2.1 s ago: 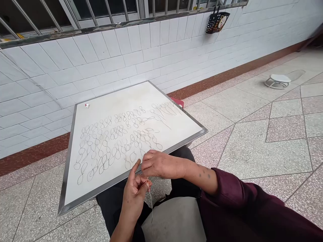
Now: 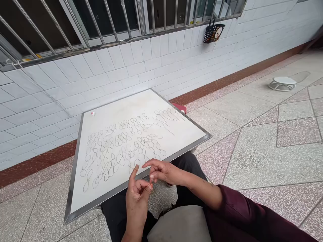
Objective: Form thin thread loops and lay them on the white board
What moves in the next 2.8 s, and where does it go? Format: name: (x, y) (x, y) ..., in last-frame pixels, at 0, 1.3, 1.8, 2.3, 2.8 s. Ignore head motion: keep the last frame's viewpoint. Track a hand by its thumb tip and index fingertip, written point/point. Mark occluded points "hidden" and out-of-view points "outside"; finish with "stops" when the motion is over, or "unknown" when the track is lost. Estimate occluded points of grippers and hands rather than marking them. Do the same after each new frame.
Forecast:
thin thread strand: (151, 182) (148, 182) (145, 179) stops
left hand: (151, 182)/(137, 166) (151, 181)/(139, 167) (147, 179)/(136, 167) (141, 177)/(130, 167) (143, 177)/(132, 167)
right hand: (149, 179)/(143, 169) (146, 185)/(146, 180) (145, 182)/(144, 170) (149, 185)/(146, 186) (149, 183)/(147, 183)

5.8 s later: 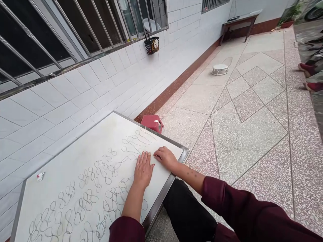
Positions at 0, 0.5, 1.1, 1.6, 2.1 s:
right hand: (155, 157)/(154, 157) (158, 163)/(156, 163) (160, 165)/(158, 166) (160, 164)/(153, 161) (161, 163)/(156, 161)

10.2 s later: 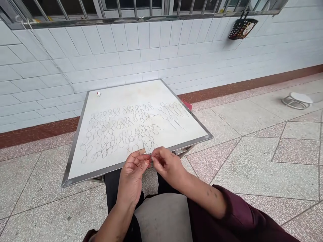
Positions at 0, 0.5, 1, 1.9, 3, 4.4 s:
thin thread strand: (150, 151) (147, 156) (146, 155) (146, 159) (144, 162) (146, 163)
left hand: (148, 159)/(145, 152) (147, 162)/(142, 154) (146, 161)/(142, 154) (145, 160)/(141, 153) (147, 165)/(143, 150) (144, 168)/(149, 147)
right hand: (154, 159)/(153, 158) (152, 163)/(150, 161) (149, 162)/(151, 160) (147, 163)/(149, 164) (151, 164)/(143, 165) (151, 167)/(145, 168)

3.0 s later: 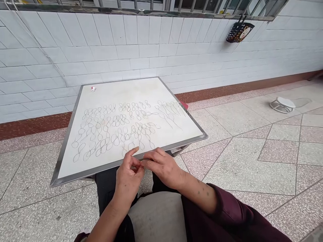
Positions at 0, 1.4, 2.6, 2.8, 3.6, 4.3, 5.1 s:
thin thread strand: (141, 161) (142, 163) (144, 158) (145, 160) (146, 163) stops
left hand: (144, 165)/(139, 149) (140, 168)/(145, 146) (144, 154)/(138, 150) (145, 158)/(139, 150) (147, 161)/(142, 152) (147, 161)/(143, 152) (147, 160)/(141, 150)
right hand: (147, 164)/(139, 164) (147, 166)/(141, 167) (148, 161)/(144, 156) (146, 163)/(145, 158) (148, 159)/(150, 162) (151, 159)/(150, 153) (148, 163)/(146, 162)

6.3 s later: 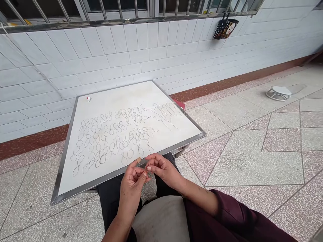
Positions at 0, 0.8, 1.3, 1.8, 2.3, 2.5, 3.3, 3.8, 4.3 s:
thin thread strand: (146, 169) (147, 170) (148, 172) (144, 173) (140, 169) (142, 168) (138, 171) stops
left hand: (146, 170)/(141, 159) (147, 171)/(143, 161) (148, 174)/(143, 162) (148, 174)/(141, 162) (139, 168)/(131, 159) (141, 169)/(133, 159) (137, 168)/(130, 160) (135, 167)/(127, 159) (134, 168)/(126, 160)
right hand: (147, 168)/(146, 161) (148, 165)/(148, 165) (149, 165)/(144, 164) (141, 169)/(139, 163) (140, 170)/(143, 173) (141, 168)/(143, 171) (138, 182)/(137, 173) (139, 178)/(135, 171) (140, 174)/(135, 173)

